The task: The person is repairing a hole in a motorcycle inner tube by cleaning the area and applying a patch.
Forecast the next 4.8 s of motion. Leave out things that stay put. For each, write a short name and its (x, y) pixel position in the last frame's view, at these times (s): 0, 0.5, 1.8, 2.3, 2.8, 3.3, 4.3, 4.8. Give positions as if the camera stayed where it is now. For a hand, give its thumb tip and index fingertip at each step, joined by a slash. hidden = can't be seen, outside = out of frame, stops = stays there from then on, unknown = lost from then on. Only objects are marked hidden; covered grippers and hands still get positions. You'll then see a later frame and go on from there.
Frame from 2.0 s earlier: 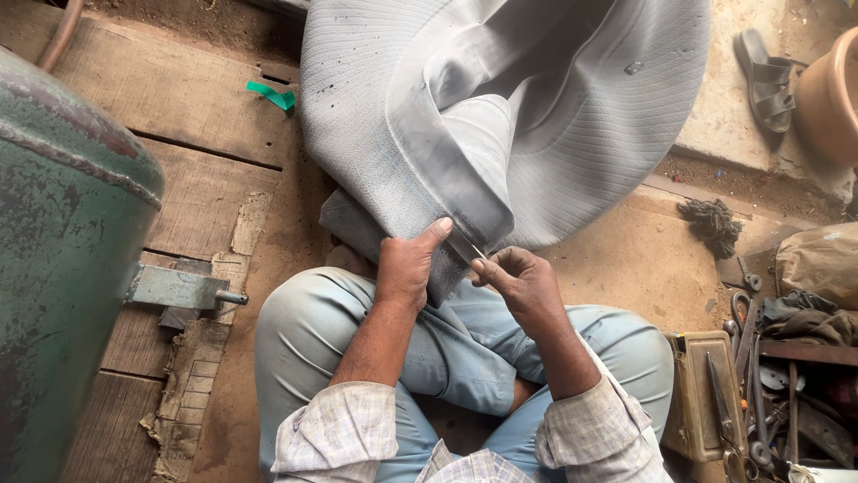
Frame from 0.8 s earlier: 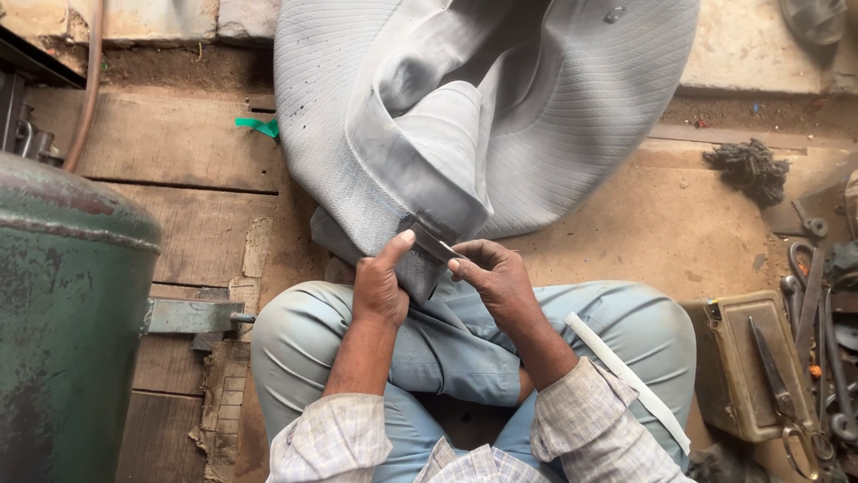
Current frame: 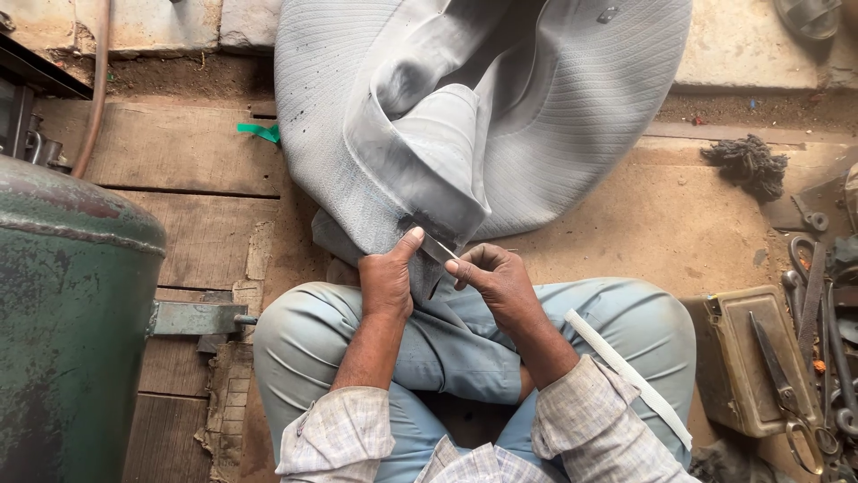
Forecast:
grey rubber inner tube: (463, 121) (456, 117) (457, 112) (461, 115) (460, 115) (457, 115) (469, 111) (475, 109)
left hand: (417, 232)/(413, 226) (418, 232)/(419, 228) (423, 240)/(423, 233) (422, 236)/(422, 235) (424, 237)/(422, 233) (426, 240)/(421, 231) (439, 248)/(437, 241) (433, 240)/(434, 232)
right hand: (449, 266)/(457, 269) (446, 247)/(451, 249) (465, 265)/(471, 265) (459, 272)/(466, 273) (433, 262)/(449, 241) (450, 261)/(454, 248) (455, 256)/(469, 240) (456, 255)/(467, 239)

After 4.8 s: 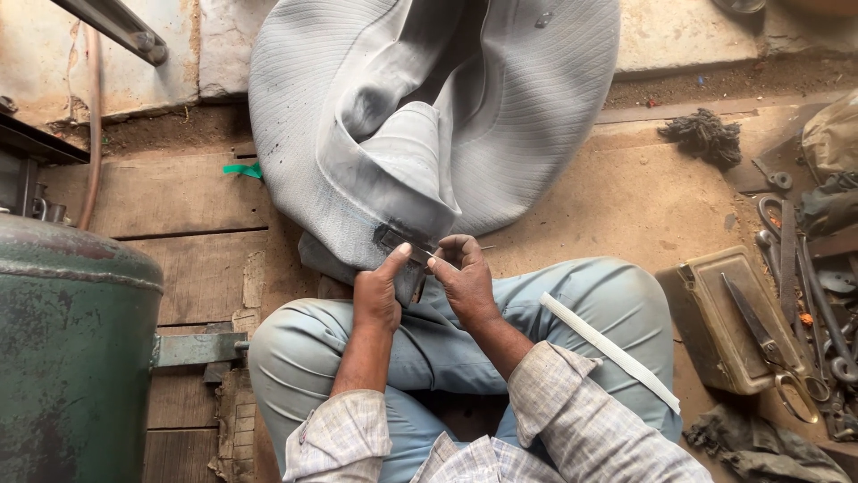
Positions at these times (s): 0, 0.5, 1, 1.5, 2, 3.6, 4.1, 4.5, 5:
short white-backed rubber patch strip: (418, 252) (416, 249) (408, 254) (410, 254) (408, 256) (400, 251) (408, 248) stops
grey rubber inner tube: (425, 123) (415, 129) (399, 135) (401, 133) (427, 124) stops
left hand: (405, 248)/(407, 241) (379, 244)/(399, 236) (364, 248)/(388, 238) (365, 244)/(381, 241) (413, 269)/(402, 263) (412, 256)/(396, 249) (411, 254)/(403, 241) (411, 256)/(403, 248) (415, 255)/(404, 250)

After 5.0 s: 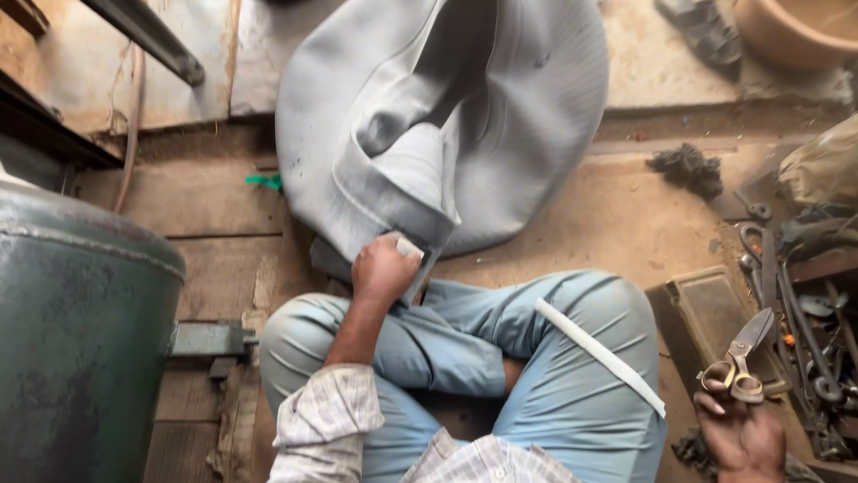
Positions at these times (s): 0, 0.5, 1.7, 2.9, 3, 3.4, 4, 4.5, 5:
large metal scissors: (739, 354) (571, 220) (441, 238) (568, 267) (598, 285) (635, 306) (615, 298) (585, 275) (469, 338)
short white-backed rubber patch strip: (408, 248) (408, 247) (408, 252) (319, 336) (309, 356) (295, 369) (283, 373) (283, 380) (283, 380)
grey rubber inner tube: (436, 134) (436, 134) (436, 134) (436, 134) (436, 134) (436, 134) (436, 134) (436, 134) (415, 148)
left hand: (413, 253)/(404, 250) (415, 252)/(407, 249) (415, 250)/(409, 252) (318, 329)/(316, 327) (306, 353)/(304, 344) (283, 368)/(276, 357) (268, 376)/(264, 369) (368, 283)/(331, 275) (395, 258)/(404, 249)
right hand: (758, 380)/(739, 368) (556, 258)/(577, 236) (462, 252)/(473, 218) (588, 286)/(604, 269) (615, 320)/(636, 300) (673, 352)/(671, 316) (616, 318)/(628, 293) (580, 303)/(588, 278) (452, 278)/(445, 283)

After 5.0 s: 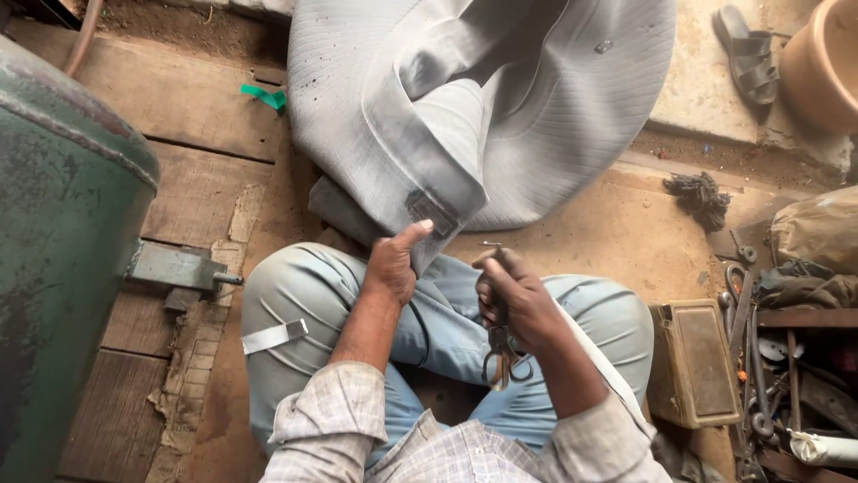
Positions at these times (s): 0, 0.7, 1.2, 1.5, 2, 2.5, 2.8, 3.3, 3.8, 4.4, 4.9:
large metal scissors: (499, 329) (472, 284) (474, 298) (472, 286) (476, 279) (474, 277) (471, 293) (474, 274) (477, 263) (487, 250) (494, 253)
left hand: (427, 224)/(430, 215) (401, 202)/(429, 204) (397, 201)/(425, 201) (398, 202)/(424, 202) (396, 202)/(420, 201) (398, 204)/(425, 204) (398, 204)/(424, 204) (407, 206)/(433, 205) (403, 205)/(422, 205) (416, 224)/(420, 209) (415, 230)/(422, 224)
right hand: (493, 263)/(480, 265) (457, 244)/(449, 259) (459, 241)/(451, 259) (459, 236)/(452, 255) (459, 232)/(451, 249) (452, 230)/(447, 246) (459, 231)/(454, 252) (453, 229)/(450, 249) (451, 224)/(449, 244) (455, 220)/(457, 222) (454, 220)/(460, 217)

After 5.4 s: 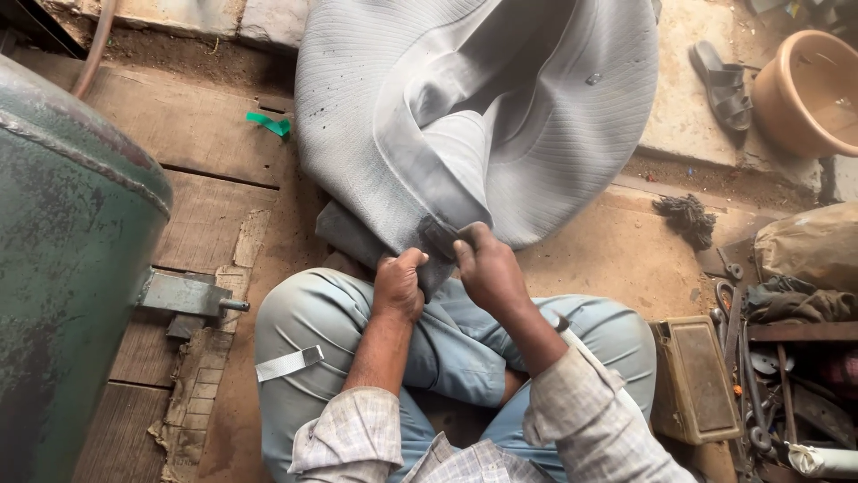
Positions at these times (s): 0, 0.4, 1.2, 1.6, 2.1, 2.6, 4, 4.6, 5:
large metal scissors: (499, 275) (499, 268) (496, 286) (503, 290) (513, 293) (519, 300) (502, 287) (492, 277) (494, 274)
right hand: (457, 240)/(464, 237) (456, 240)/(463, 236) (455, 255)/(462, 253) (458, 259)/(466, 255) (467, 264)/(472, 259) (471, 267)/(477, 266) (455, 255)/(463, 252) (443, 247)/(452, 245) (443, 242)/(451, 241)

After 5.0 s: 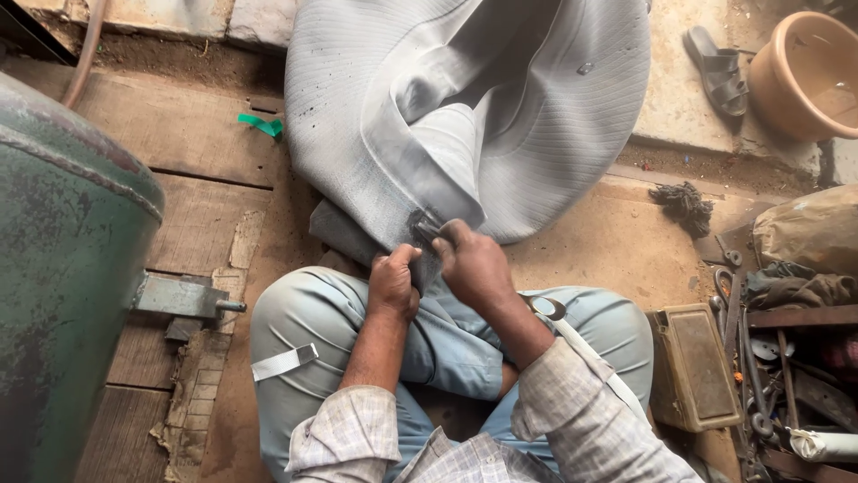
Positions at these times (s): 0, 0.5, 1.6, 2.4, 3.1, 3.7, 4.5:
large metal scissors: (488, 270) (485, 269) (488, 278) (485, 292) (480, 304) (478, 354) (484, 357)
right hand: (435, 239)/(444, 238) (439, 238)/(447, 235) (454, 252)/(459, 259) (457, 253)/(457, 259) (453, 266)/(453, 270) (472, 299)/(484, 293) (332, 372)/(311, 353)

